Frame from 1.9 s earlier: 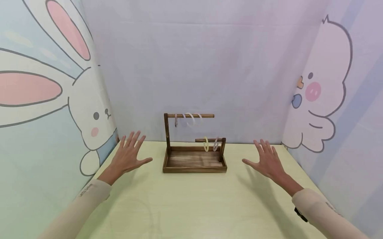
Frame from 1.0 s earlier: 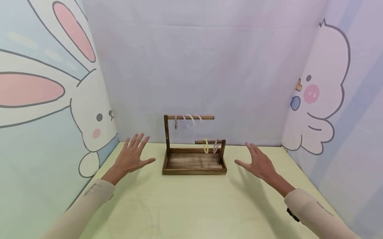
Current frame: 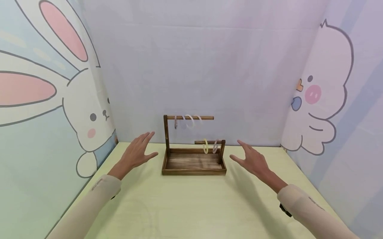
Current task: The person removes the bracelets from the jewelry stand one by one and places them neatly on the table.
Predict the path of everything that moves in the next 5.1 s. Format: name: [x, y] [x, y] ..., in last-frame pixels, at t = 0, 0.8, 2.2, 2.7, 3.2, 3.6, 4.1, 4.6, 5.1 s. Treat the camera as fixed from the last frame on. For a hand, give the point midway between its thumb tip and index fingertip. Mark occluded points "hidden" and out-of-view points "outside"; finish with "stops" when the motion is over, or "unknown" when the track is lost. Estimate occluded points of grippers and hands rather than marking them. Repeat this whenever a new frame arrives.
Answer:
left hand: [154, 145] [157, 140] [163, 128] [165, 126] [166, 123] stops
right hand: [236, 149] [230, 147] [219, 141] [216, 138] [210, 133] [204, 130] [202, 127] stops

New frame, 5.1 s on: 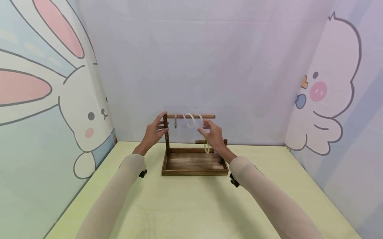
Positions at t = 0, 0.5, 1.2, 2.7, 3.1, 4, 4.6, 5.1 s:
pale pink translucent bangle: [199, 121] [199, 121] [198, 120] [205, 121] [209, 121] [217, 121] [223, 128] [221, 130]
right hand: [200, 126] [200, 124] [199, 123] [208, 123] [212, 123] [221, 123] [227, 130] [227, 130]

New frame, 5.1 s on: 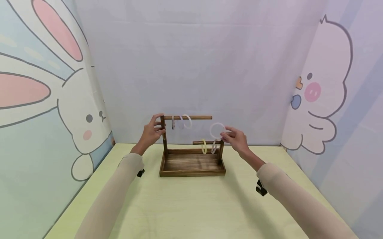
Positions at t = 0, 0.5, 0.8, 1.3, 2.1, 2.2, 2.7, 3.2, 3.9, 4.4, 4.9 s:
pale pink translucent bangle: [218, 131] [211, 134] [203, 137] [191, 146] [177, 160] [176, 161] [170, 171] [166, 181] stops
right hand: [224, 131] [217, 134] [210, 136] [198, 146] [183, 159] [183, 161] [176, 169] [171, 179] [169, 182] stops

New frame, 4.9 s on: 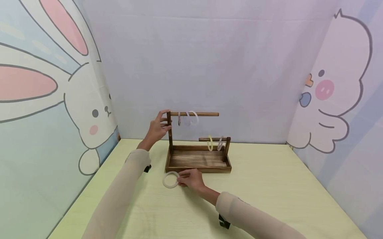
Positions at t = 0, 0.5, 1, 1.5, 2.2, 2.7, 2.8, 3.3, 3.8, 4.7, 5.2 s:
right hand: [177, 180] [177, 180] [177, 180] [177, 180] [178, 179] [180, 173] [181, 171] [185, 159] [188, 152] [194, 139] [195, 132]

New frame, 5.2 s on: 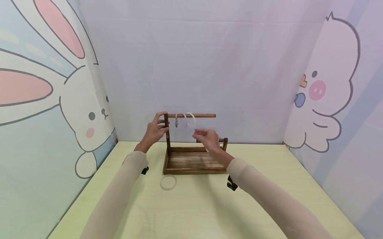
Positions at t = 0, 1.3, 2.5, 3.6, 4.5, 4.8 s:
white bangle: [190, 119] [190, 120] [190, 120] [198, 121] [205, 121] [207, 121]
right hand: [193, 133] [193, 123] [193, 121] [201, 122] [209, 123] [211, 123]

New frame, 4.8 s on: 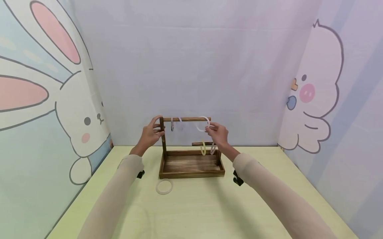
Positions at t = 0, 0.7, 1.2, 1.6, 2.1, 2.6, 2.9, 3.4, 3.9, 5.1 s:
white bangle: [203, 124] [207, 124] [212, 123] [213, 125] [213, 129] [208, 132] [206, 135] [202, 139] [198, 143] [189, 159]
right hand: [207, 126] [212, 125] [217, 124] [218, 125] [218, 129] [214, 133] [212, 136] [208, 140] [205, 143] [195, 159]

